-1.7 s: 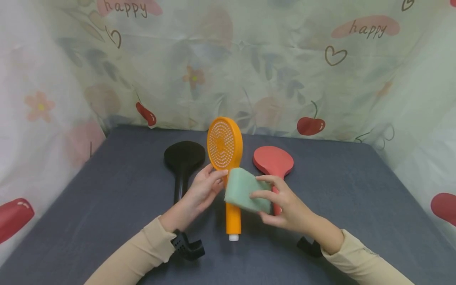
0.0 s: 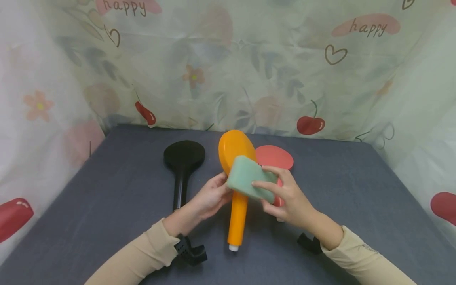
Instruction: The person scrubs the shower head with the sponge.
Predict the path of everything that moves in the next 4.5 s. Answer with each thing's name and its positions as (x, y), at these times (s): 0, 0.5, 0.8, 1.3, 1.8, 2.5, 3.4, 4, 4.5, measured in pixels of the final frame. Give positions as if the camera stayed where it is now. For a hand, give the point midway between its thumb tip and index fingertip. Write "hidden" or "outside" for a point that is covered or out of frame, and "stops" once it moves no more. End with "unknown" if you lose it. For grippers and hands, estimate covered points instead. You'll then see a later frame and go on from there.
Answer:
orange shower head: (232, 160) (231, 157) (231, 166) (231, 165) (233, 165) (229, 165) (225, 157) (226, 156) (213, 148)
green sponge: (252, 180) (247, 183) (244, 214) (244, 195) (248, 197) (249, 207) (247, 184) (247, 182) (246, 200)
left hand: (239, 175) (232, 169) (226, 163) (226, 163) (226, 163) (222, 161) (219, 157) (219, 156) (207, 147)
right hand: (256, 190) (253, 195) (254, 217) (252, 206) (256, 206) (257, 218) (251, 193) (250, 187) (250, 198)

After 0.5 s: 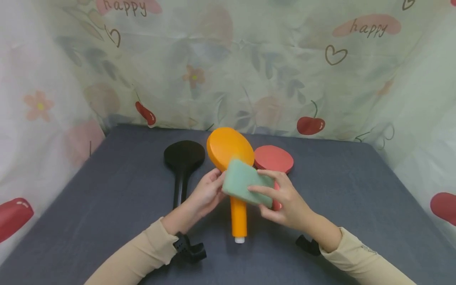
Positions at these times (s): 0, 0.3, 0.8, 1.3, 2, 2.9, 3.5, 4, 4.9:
orange shower head: (232, 157) (231, 166) (232, 165) (233, 165) (229, 165) (226, 158) (226, 156) (214, 148) (207, 151)
green sponge: (247, 184) (245, 214) (245, 196) (248, 198) (250, 208) (247, 184) (247, 182) (247, 201) (238, 208)
left hand: (232, 169) (226, 164) (226, 163) (226, 163) (222, 161) (219, 157) (220, 157) (207, 147) (199, 147)
right hand: (253, 196) (254, 217) (252, 207) (256, 207) (257, 218) (251, 193) (250, 187) (250, 199) (244, 217)

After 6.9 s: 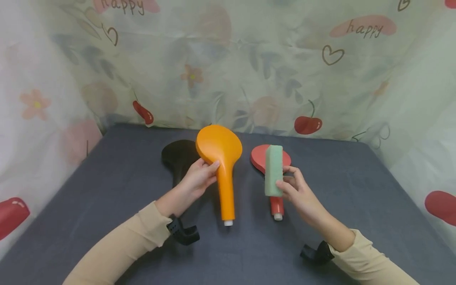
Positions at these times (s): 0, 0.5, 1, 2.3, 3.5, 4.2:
orange shower head: (223, 160) (229, 165) (230, 167) stops
coral red shower head: (261, 161) (261, 161) (261, 161) (261, 161) (278, 173) (269, 160)
green sponge: (274, 170) (288, 166) (299, 162) (315, 160) (320, 160) (308, 153)
left hand: (219, 158) (225, 160) (224, 162) (226, 153) (274, 184) (262, 175)
right hand: (277, 173) (291, 167) (301, 163) (316, 160) (322, 159) (310, 154)

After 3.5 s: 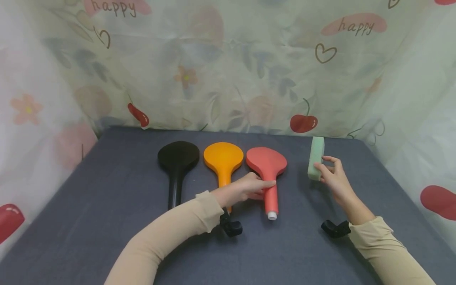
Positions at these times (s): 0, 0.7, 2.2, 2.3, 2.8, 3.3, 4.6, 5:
coral red shower head: (269, 172) (256, 159) (232, 159) (233, 160) (233, 160) (236, 162) (236, 173) (243, 167)
green sponge: (316, 158) (303, 152) (268, 141) (269, 139) (259, 149) (252, 142) (236, 149) (252, 131)
left hand: (270, 183) (257, 174) (237, 183) (238, 184) (239, 184) (242, 186) (244, 189) (245, 191)
right hand: (317, 157) (305, 152) (267, 156) (268, 153) (262, 161) (256, 154) (241, 159) (251, 146)

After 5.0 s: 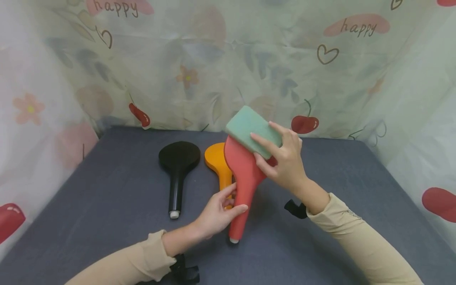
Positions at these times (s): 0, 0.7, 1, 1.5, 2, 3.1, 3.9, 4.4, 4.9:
coral red shower head: (247, 169) (244, 170) (244, 155) (238, 164) (239, 167) (238, 156) (238, 151) (244, 157) (244, 157)
green sponge: (254, 132) (249, 150) (239, 174) (272, 146) (263, 155) (273, 142) (281, 126) (290, 120) (287, 117)
left hand: (247, 192) (245, 190) (244, 190) (241, 186) (243, 186) (241, 181) (240, 179) (238, 181) (228, 177)
right hand: (253, 146) (251, 165) (244, 184) (270, 160) (266, 167) (273, 155) (288, 133) (300, 124) (299, 120)

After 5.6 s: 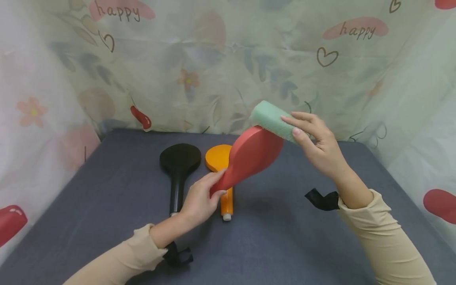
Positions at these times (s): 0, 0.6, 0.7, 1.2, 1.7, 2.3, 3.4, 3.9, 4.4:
coral red shower head: (247, 162) (248, 164) (248, 164) (247, 165) (245, 169) (236, 177) (237, 179) (233, 162) (239, 163)
green sponge: (274, 121) (272, 121) (273, 121) (266, 123) (248, 136) (239, 147) (242, 157) (262, 149) (262, 150)
right hand: (287, 125) (279, 128) (278, 128) (270, 132) (249, 151) (236, 164) (241, 174) (262, 164) (263, 167)

